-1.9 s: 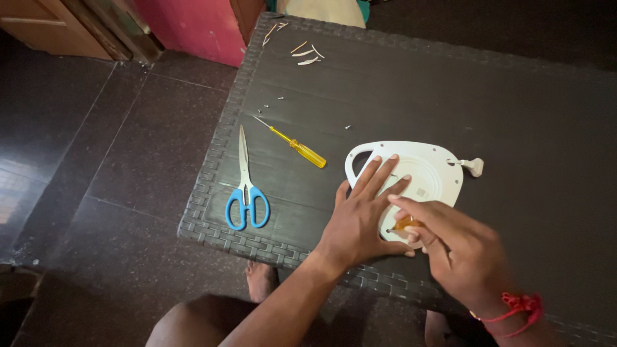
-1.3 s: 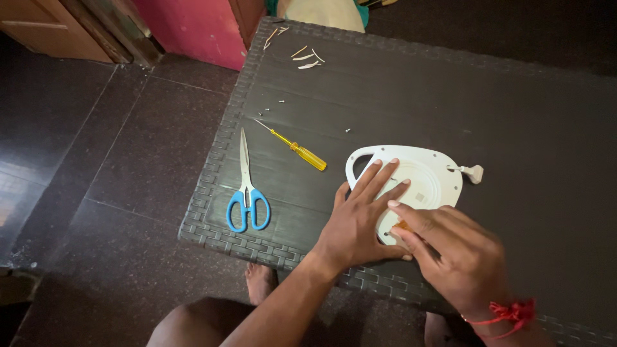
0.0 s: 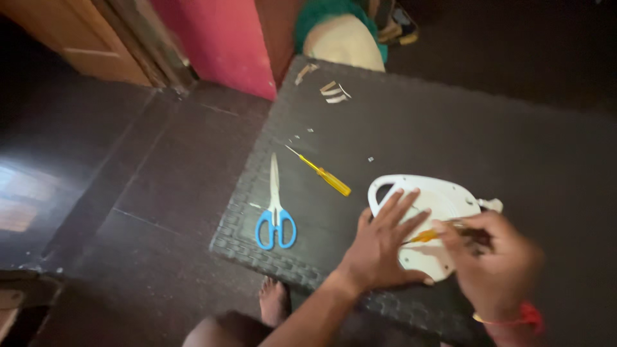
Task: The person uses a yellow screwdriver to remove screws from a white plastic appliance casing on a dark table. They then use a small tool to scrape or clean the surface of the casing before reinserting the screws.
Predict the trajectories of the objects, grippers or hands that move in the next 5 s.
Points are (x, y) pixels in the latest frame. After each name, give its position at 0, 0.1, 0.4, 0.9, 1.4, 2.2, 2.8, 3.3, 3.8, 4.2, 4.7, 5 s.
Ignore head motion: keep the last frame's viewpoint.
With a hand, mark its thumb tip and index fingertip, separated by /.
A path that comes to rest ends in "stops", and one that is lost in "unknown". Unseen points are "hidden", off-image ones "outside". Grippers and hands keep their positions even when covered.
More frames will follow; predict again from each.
white plastic extension reel casing: (426, 220) (426, 223) (426, 229) (426, 229) (426, 229) (426, 229) (426, 229) (426, 229) (438, 224) (441, 241) (470, 247) (475, 255)
short amber screwdriver: (426, 236) (441, 229) (431, 214) (302, 180) (288, 179) (316, 182) (379, 220) (399, 209) (409, 186) (413, 190) (420, 198) (425, 207)
left hand: (427, 284)/(427, 214) (431, 274)/(422, 214) (416, 238)/(413, 206) (322, 182)/(335, 188) (312, 174)/(329, 181) (344, 179)/(353, 186) (422, 231)/(393, 229) (423, 221)/(401, 220) (416, 201)/(403, 180) (431, 238)/(399, 202) (446, 237)/(407, 213) (449, 248)/(411, 224)
right hand: (441, 224)/(455, 225) (466, 216)/(473, 226) (471, 204)/(467, 213) (379, 193)/(376, 190) (382, 169)/(388, 160) (377, 172)/(371, 153) (430, 243)/(431, 221) (436, 224)/(439, 219) (441, 219)/(443, 214) (442, 229)/(446, 225) (476, 203)/(474, 201) (462, 203)/(462, 202)

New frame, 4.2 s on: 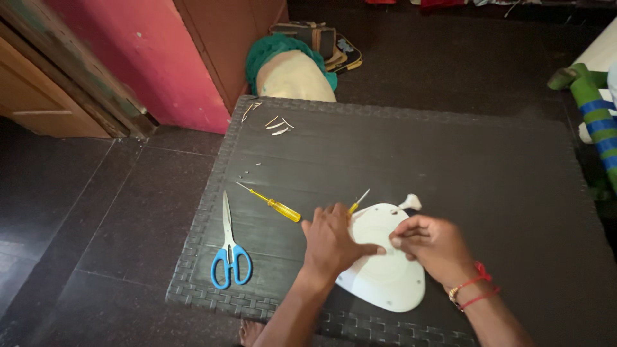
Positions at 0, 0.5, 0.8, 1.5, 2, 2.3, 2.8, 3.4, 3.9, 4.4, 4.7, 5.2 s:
white plastic extension reel casing: (381, 256) (399, 261) (400, 270) (397, 274) (392, 273) (381, 281) (381, 281) (381, 281) (381, 281) (395, 272) stops
short amber screwdriver: (352, 209) (355, 217) (362, 225) (361, 229) (357, 232) (331, 216) (303, 225) (303, 233) stops
long yellow screwdriver: (271, 202) (271, 202) (271, 202) (271, 202) (271, 202) (271, 202) (277, 205) (287, 195) (387, 215) (412, 204) (414, 205) (404, 208)
left hand: (381, 253)/(349, 221) (392, 250)/(355, 231) (395, 261)/(359, 241) (396, 264)/(361, 248) (381, 258)/(352, 249) (337, 218)/(326, 230) (310, 222)/(301, 216) (300, 214)/(300, 202) (362, 243)/(372, 196) (391, 256)/(352, 208) (388, 260)/(368, 233) (383, 255)/(376, 232)
right hand: (392, 242)/(396, 237) (411, 214)/(409, 212) (399, 216)/(398, 215) (393, 224)/(395, 215) (409, 213)/(407, 204) (400, 215)/(398, 205) (337, 227)/(338, 221) (342, 229)/(340, 212) (378, 213)/(376, 193) (406, 199)/(450, 160) (413, 196)/(453, 158) (414, 202)/(431, 167)

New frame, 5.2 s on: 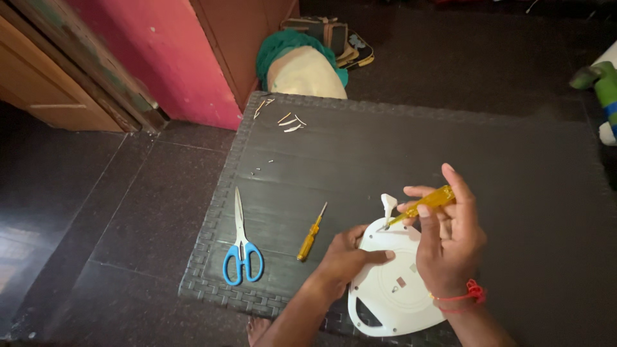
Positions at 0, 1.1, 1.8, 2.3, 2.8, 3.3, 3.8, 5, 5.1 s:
long yellow screwdriver: (415, 210) (384, 225) (367, 226) (362, 229) (370, 229) (362, 236) (366, 235) stops
left hand: (390, 257)/(384, 233) (390, 260)/(384, 234) (384, 253)/(381, 234) (380, 255)/(380, 234) (381, 254)/(377, 238) (375, 244)/(380, 239) (381, 249)/(382, 236) (375, 244)/(381, 240) (376, 252)/(380, 241)
right hand: (424, 205)/(443, 169) (394, 222)/(401, 192) (361, 230)/(375, 213) (368, 228)/(355, 201) (352, 231)/(373, 218) (369, 238)/(344, 217) (344, 233)/(372, 221) (350, 232)/(379, 233) (349, 231)/(372, 216)

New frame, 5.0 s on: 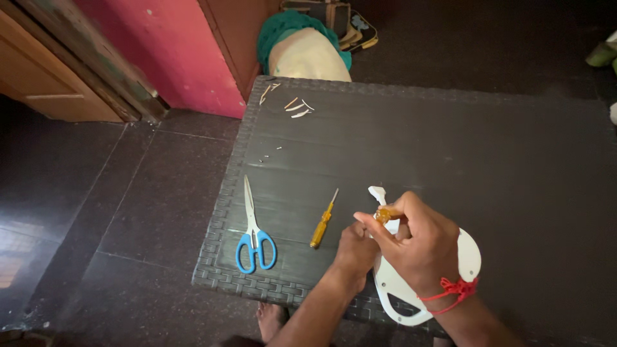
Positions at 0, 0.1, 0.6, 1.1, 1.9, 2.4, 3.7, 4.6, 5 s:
white plastic extension reel casing: (418, 270) (420, 272) (419, 272) (420, 271) (411, 266) (412, 261) (417, 252) (417, 251) (422, 252)
long yellow screwdriver: (383, 216) (385, 218) (379, 218) (380, 214) (382, 214) (388, 220) (391, 224) (400, 220) (387, 227)
left hand: (385, 231)/(391, 227) (387, 239)/(391, 228) (398, 241)/(394, 226) (390, 237)/(392, 223) (395, 243)/(392, 218) (399, 247)/(393, 217) (395, 243)/(392, 220) stops
right hand: (364, 219)/(394, 219) (364, 218)/(388, 202) (383, 216)/(367, 197) (363, 214)/(391, 215) (379, 215)/(381, 201) (397, 217)/(385, 201) (383, 226)/(397, 213) (385, 220)/(411, 213) (401, 226)/(374, 208)

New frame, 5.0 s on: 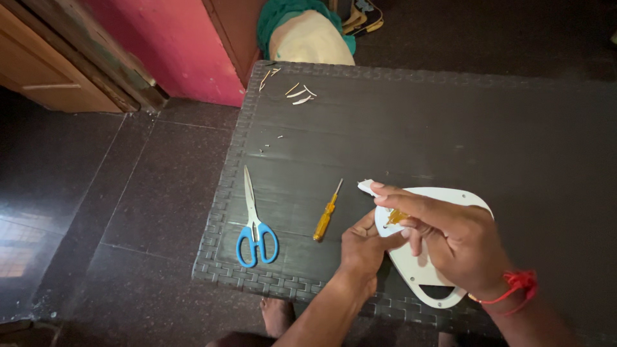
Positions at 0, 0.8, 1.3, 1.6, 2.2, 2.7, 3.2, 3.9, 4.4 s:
white plastic extension reel casing: (432, 243) (430, 242) (430, 238) (423, 232) (423, 226) (417, 213) (418, 221) stops
long yellow screwdriver: (396, 217) (406, 203) (457, 185) (460, 186) (458, 196) (478, 186) (475, 191) (468, 191) (444, 164)
left hand: (407, 232)/(403, 211) (409, 233)/(401, 210) (410, 225)/(385, 196) (359, 197)/(353, 190) (367, 206)/(379, 220) (362, 202)/(378, 189) (368, 205)/(383, 190) (368, 205)/(376, 191) (365, 210)/(381, 181)
right hand: (411, 216)/(382, 197) (400, 203)/(416, 183) (476, 170)/(481, 174) (499, 157)/(488, 176) (489, 167)/(475, 183) (521, 165)/(504, 183) (517, 168)/(496, 188) (510, 167)/(492, 183) (479, 162)/(473, 167)

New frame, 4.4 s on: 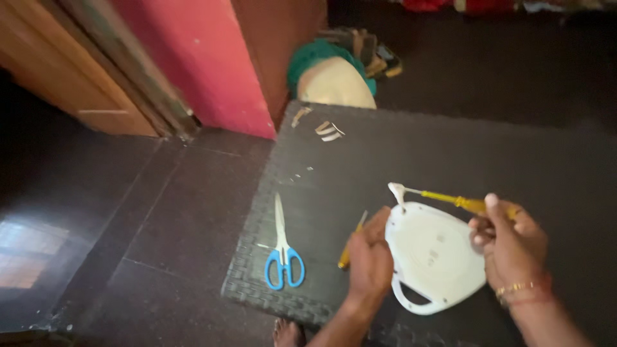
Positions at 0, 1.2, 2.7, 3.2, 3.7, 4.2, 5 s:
white plastic extension reel casing: (434, 254) (432, 256) (432, 256) (432, 256) (429, 246) (433, 247) (434, 235)
long yellow screwdriver: (459, 201) (286, 220) (360, 256) (344, 237) (368, 241) (372, 240) (384, 232)
left hand: (386, 238)/(402, 213) (264, 204)/(271, 193) (395, 254)/(395, 255) (372, 223)/(373, 233) (403, 243)/(384, 248) (408, 243)/(390, 238) (412, 228)/(415, 224)
right hand: (491, 201)/(486, 205) (308, 184)/(307, 173) (408, 253)/(405, 248) (429, 231)/(428, 227) (455, 218)/(451, 219) (518, 216)/(507, 216) (423, 220)/(425, 233)

